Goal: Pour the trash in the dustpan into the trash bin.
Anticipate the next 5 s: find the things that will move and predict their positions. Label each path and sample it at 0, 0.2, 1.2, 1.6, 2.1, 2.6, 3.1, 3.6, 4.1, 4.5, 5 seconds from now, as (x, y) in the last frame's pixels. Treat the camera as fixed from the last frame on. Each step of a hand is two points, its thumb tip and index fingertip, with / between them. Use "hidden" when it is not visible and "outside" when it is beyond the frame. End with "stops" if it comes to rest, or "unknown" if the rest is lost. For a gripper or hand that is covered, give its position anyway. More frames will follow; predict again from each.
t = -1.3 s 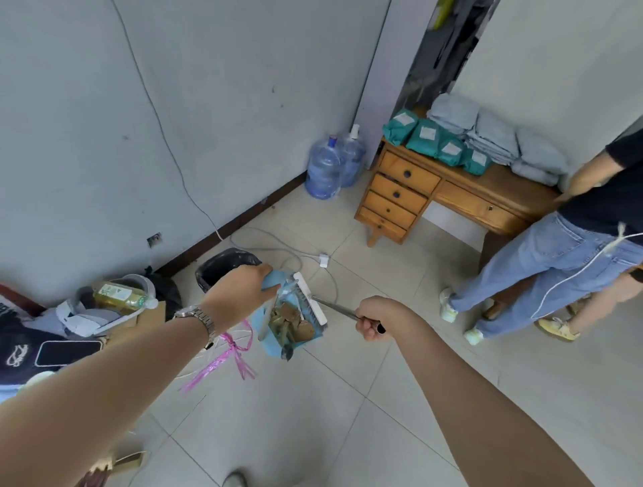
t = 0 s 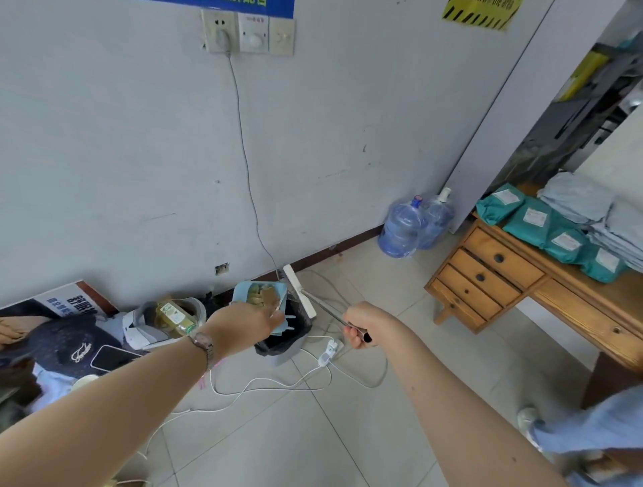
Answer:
blue long-handled dustpan: (257, 299) (264, 302) (252, 307) (259, 314) (266, 319) (266, 310) (271, 327) (260, 322) (257, 317) (254, 336) (219, 388)
broom with metal handle: (321, 305) (328, 309) (325, 323) (327, 328) (336, 331) (337, 335) (334, 340) (329, 341) (324, 335) (294, 323) (254, 299)
pile of brown trash scraps: (265, 298) (272, 302) (265, 312) (276, 323) (281, 316) (278, 333) stops
left hand: (255, 322)/(269, 312) (264, 335)/(286, 329) (260, 387)/(267, 376) (274, 397)/(264, 392) (264, 393)/(275, 384) (259, 394)/(278, 385) (273, 402)/(285, 389) (260, 399)/(278, 383) (252, 359)/(273, 345) (253, 311)/(251, 293) (246, 284)/(241, 274)
right hand: (348, 325)/(349, 318) (353, 329)/(350, 327) (356, 344)/(347, 348) (359, 348)/(350, 351) (365, 353)/(354, 353) (365, 356)/(357, 358) (362, 359)/(354, 360) (358, 361)/(349, 364) (352, 355)/(345, 358) (312, 318)/(313, 319) (292, 163)/(277, 219)

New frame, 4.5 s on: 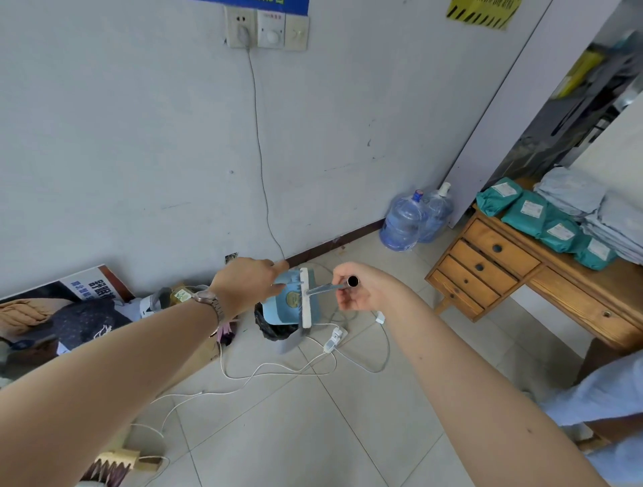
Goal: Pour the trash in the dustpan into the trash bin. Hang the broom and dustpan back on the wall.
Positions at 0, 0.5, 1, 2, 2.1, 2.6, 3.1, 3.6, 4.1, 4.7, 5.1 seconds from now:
blue long-handled dustpan: (284, 303) (259, 343) (270, 359) (300, 331) (304, 330) (331, 342) (409, 324) (450, 252) (424, 167) (420, 97) (419, 78)
broom with metal handle: (321, 290) (294, 262) (293, 263) (294, 223) (292, 222) (346, 230) (440, 226) (485, 186) (466, 133) (439, 84) (433, 67)
left hand: (283, 281)/(280, 266) (280, 255)/(275, 246) (307, 226)/(272, 240) (308, 170)/(279, 185) (306, 166)/(279, 183) (306, 204)/(311, 175) (442, 104)/(400, 116) (476, 105)/(477, 100) (469, 59)/(474, 59) (430, 13)/(430, 8) outside
right hand: (336, 287)/(339, 286) (328, 145)/(316, 193) (290, 95)/(265, 173) (273, 229)/(297, 225) (274, 229)/(297, 224) (331, 226)/(352, 228) (422, 215)/(433, 221) (506, 169)/(499, 177) (459, 75)/(450, 72) (431, 20)/(430, 21) (422, 3)/(418, 8)

